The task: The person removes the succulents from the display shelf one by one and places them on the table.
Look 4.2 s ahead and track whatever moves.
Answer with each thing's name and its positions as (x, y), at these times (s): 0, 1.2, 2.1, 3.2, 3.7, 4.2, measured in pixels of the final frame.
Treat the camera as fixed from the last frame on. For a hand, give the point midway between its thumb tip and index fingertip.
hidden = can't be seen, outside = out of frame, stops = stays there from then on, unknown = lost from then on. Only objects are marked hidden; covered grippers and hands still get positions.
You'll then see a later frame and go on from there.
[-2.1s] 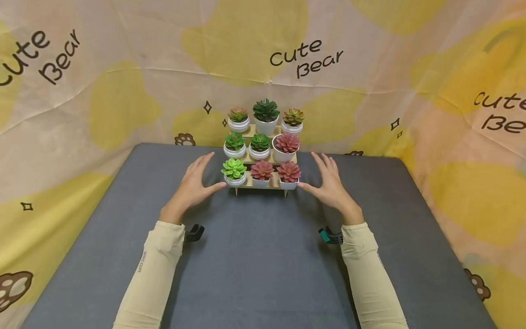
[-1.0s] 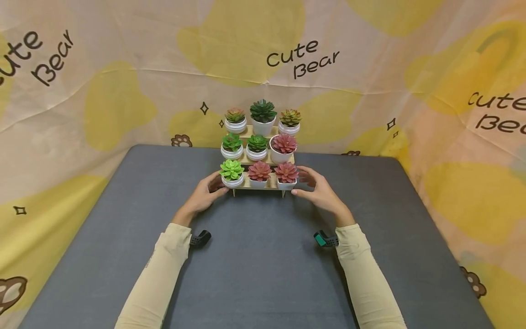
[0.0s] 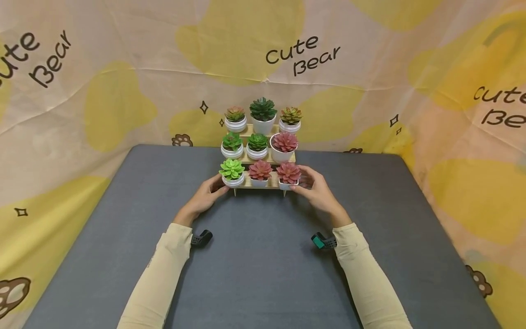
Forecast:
red succulent in square white pot: (288, 175) (312, 174) (307, 181) stops
right hand: (290, 176) (312, 174) (308, 181) (312, 177) (311, 170) (298, 172)

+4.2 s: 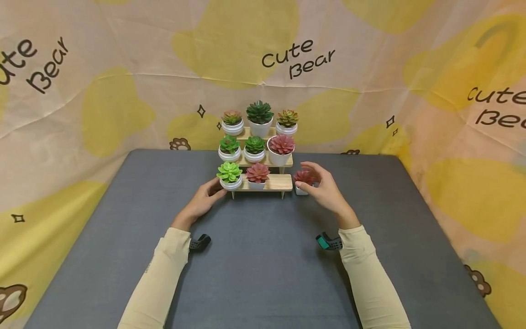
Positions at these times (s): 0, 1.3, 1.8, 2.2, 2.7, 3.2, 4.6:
red succulent in square white pot: (257, 175) (257, 176) (258, 176) (261, 177) (273, 179) (288, 178) (326, 167)
right hand: (295, 174) (260, 177) (259, 176) (261, 177) (273, 179) (289, 177) (327, 167)

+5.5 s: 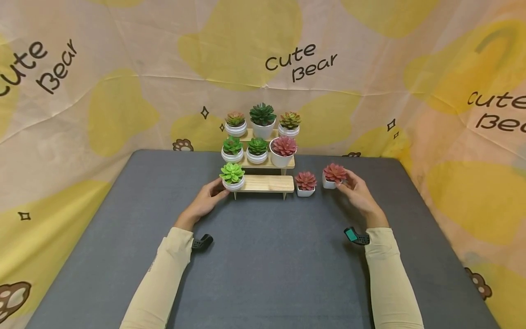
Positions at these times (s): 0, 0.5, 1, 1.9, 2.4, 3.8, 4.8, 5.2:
right hand: (334, 176) (333, 181) (332, 183) (331, 184) (331, 184) (333, 170) (289, 188) (271, 195)

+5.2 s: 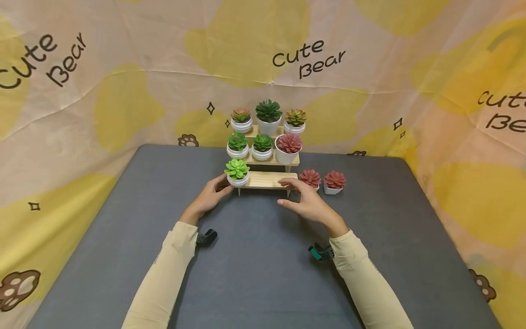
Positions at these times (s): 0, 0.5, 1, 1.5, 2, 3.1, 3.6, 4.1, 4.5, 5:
lime green succulent in ribbed pot: (238, 173) (238, 173) (238, 173) (238, 173) (249, 177) (292, 178) (313, 172) (327, 167) (337, 166) (347, 165)
right hand: (276, 192) (250, 178) (238, 174) (236, 174) (248, 178) (291, 181) (310, 175) (324, 170) (336, 168) (347, 167)

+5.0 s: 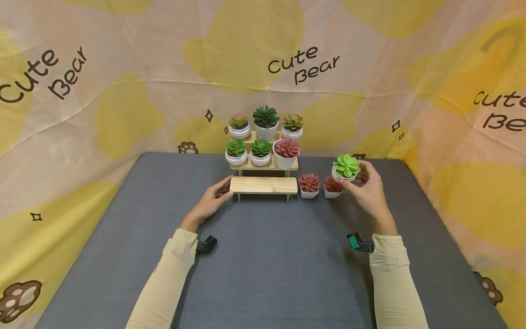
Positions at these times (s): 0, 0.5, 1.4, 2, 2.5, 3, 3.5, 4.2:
lime green succulent in ribbed pot: (345, 168) (355, 170) (360, 181) (357, 186) stops
right hand: (345, 170) (353, 172) (358, 183) (357, 187) (357, 187) (360, 184) (359, 172) (331, 175)

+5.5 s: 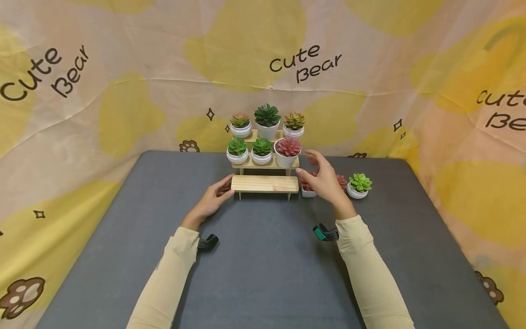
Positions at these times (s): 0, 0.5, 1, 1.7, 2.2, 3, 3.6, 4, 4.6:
pink succulent in large round pot: (288, 152) (287, 151) (287, 151) (292, 152) (309, 170) (320, 190) (320, 204) (315, 205) (317, 208)
right hand: (298, 160) (290, 150) (286, 148) (291, 150) (307, 168) (319, 190) (320, 200) (316, 203) (318, 206)

